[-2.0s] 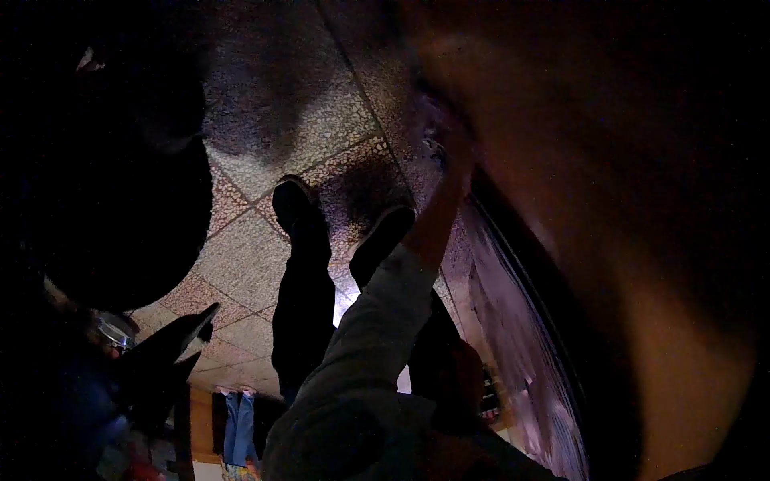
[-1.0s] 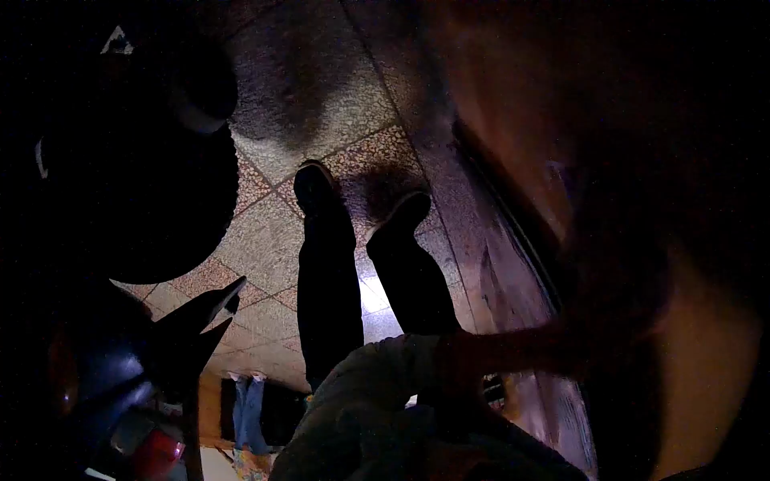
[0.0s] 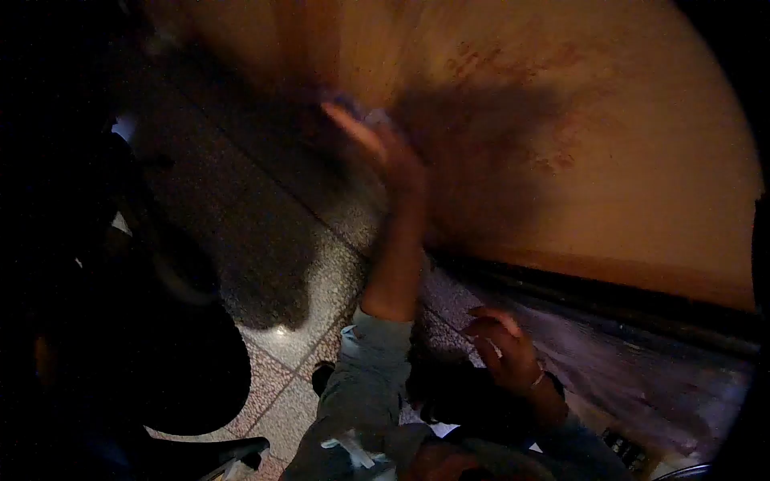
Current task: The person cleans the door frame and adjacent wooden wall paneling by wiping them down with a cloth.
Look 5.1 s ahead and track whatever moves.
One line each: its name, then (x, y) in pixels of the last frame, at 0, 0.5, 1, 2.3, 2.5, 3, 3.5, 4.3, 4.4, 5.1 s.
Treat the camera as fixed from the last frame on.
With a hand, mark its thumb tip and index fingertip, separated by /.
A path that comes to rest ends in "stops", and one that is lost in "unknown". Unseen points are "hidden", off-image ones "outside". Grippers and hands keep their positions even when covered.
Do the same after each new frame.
purple cloth: (343, 118) (606, 111) (547, 194) hidden hidden hidden hidden hidden hidden hidden
left hand: (381, 122)/(344, 113) (619, 249)/(645, 191) (582, 245)/(604, 199) unknown
right hand: (477, 343)/(468, 334) (463, 370)/(455, 359) (445, 387)/(436, 375) (558, 284)/(561, 256) (589, 283)/(596, 256) (574, 277)/(585, 240) (572, 279)/(586, 244) (561, 280)/(574, 250) (561, 279)/(572, 249) (550, 272)/(560, 243)

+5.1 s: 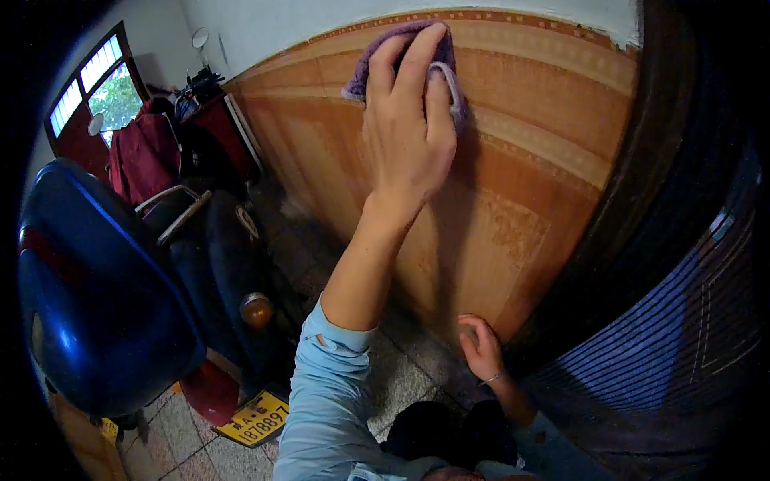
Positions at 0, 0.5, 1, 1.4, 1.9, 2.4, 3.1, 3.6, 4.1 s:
purple cloth: (403, 70) (405, 77) (399, 72) (404, 77) (412, 230) (460, 288) (446, 342) (459, 359) (461, 344)
left hand: (436, 74)/(441, 30) (438, 89)/(449, 52) (441, 73)/(437, 33) (460, 84)/(450, 30) (457, 233)/(418, 201) (497, 303)/(476, 271) (445, 330)/(443, 326) (460, 345)/(473, 339) (478, 329)/(465, 328)
right hand: (463, 332)/(464, 318) (463, 335)/(464, 320) (464, 336)/(464, 322) (465, 336)/(465, 322) (472, 355)/(468, 347) (469, 319)/(473, 298) (483, 336)/(486, 312) (487, 346)/(484, 328) (488, 344)/(485, 327)

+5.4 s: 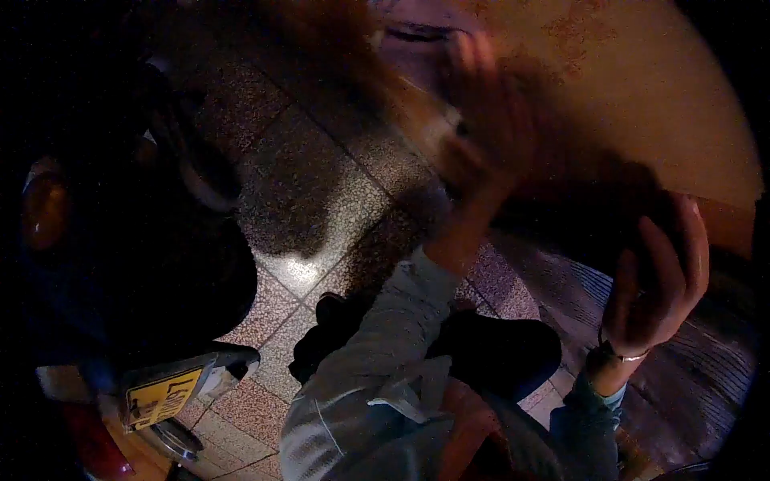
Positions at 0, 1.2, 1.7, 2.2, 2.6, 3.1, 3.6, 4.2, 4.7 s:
purple cloth: (427, 38) outside (342, 58) (352, 38) (656, 3) hidden hidden hidden hidden
left hand: (520, 81)/(470, 35) (480, 7)/outside (345, 39)/(336, 35) (399, 15)/(359, 3) unknown
right hand: (641, 242)/(650, 212) (634, 231)/(639, 211) (630, 236)/(635, 219) (626, 230)/(627, 216) (644, 317)/(652, 307) (674, 309)/(692, 309) (735, 230)/(745, 201) (722, 205)/(724, 184) (752, 226)/(751, 199)

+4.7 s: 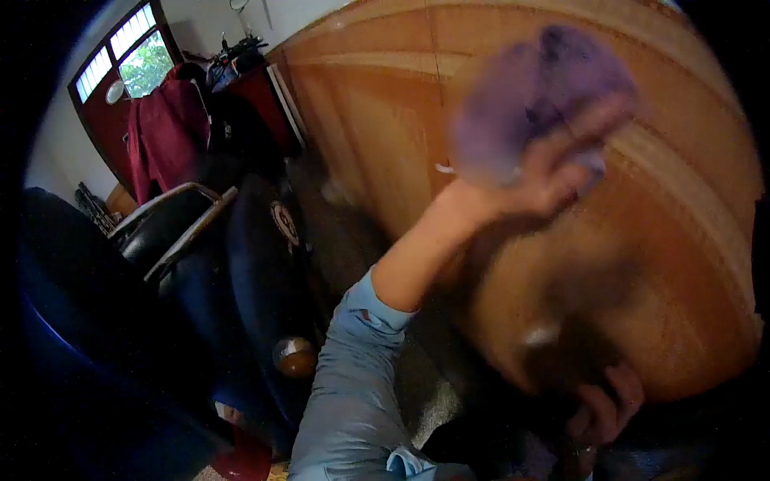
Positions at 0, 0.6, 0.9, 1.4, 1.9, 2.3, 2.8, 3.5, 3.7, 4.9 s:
purple cloth: (544, 102) (386, 167) (405, 209) (418, 276) (439, 314) (406, 262) (399, 262) (416, 256) (436, 266) (508, 325)
left hand: (580, 149)/(597, 73) (412, 142)/(388, 127) (429, 185)/(411, 157) (426, 274)/(416, 264) (438, 305)/(445, 296) (424, 266)/(409, 253) (400, 250)/(396, 246) (445, 278)/(432, 260) (467, 302)/(456, 283) (539, 338)/(538, 311)
right hand: (592, 394)/(589, 384) (615, 368)/(625, 354) (601, 356)/(623, 338) (601, 360)/(636, 352) (603, 365)/(638, 359) (607, 371)/(639, 366) (611, 368)/(642, 366) (617, 388)/(647, 389) (623, 389)/(651, 389) (556, 407)/(568, 386)

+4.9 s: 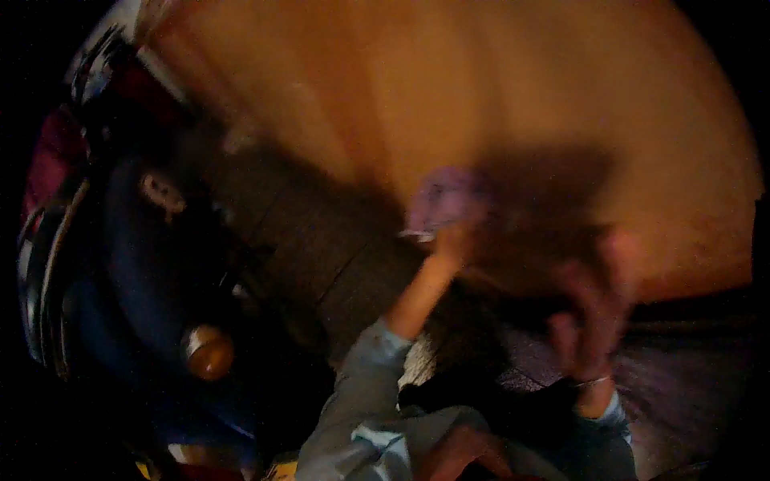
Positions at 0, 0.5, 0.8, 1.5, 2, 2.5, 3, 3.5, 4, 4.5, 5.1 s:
purple cloth: (445, 202) (716, 125) (720, 209) (451, 335) (547, 413) (637, 405) (662, 332) (529, 357) (515, 344) (504, 334) (690, 412)
right hand: (559, 302)/(570, 264) (528, 386)/(523, 373) (527, 394)/(525, 384) (557, 395)/(557, 386) (534, 426)/(553, 372) (648, 415)/(665, 401) (687, 341)/(690, 334) (552, 352)/(541, 335) (539, 344)/(523, 329) (512, 333)/(502, 318) (704, 413)/(715, 414)

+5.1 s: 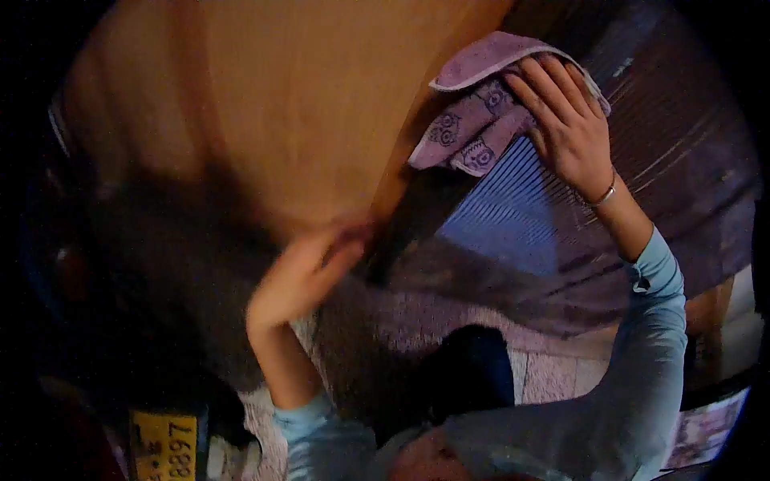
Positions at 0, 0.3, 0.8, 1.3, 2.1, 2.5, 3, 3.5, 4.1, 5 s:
purple cloth: (491, 102) (445, 142) (415, 120) (380, 97) (210, 130) (261, 221) (328, 275) (327, 288) (330, 270) (368, 188)
left hand: (353, 230)/(364, 207) (351, 228)/(361, 208) (355, 252)/(365, 232) (351, 257)/(358, 240) (300, 259)/(306, 252) (259, 257)/(268, 247) (245, 271)/(253, 261) (262, 254)/(270, 247) (321, 262)/(318, 248) (402, 204)/(377, 181)
right hand: (520, 107)/(494, 67) (480, 142)/(445, 114) unknown

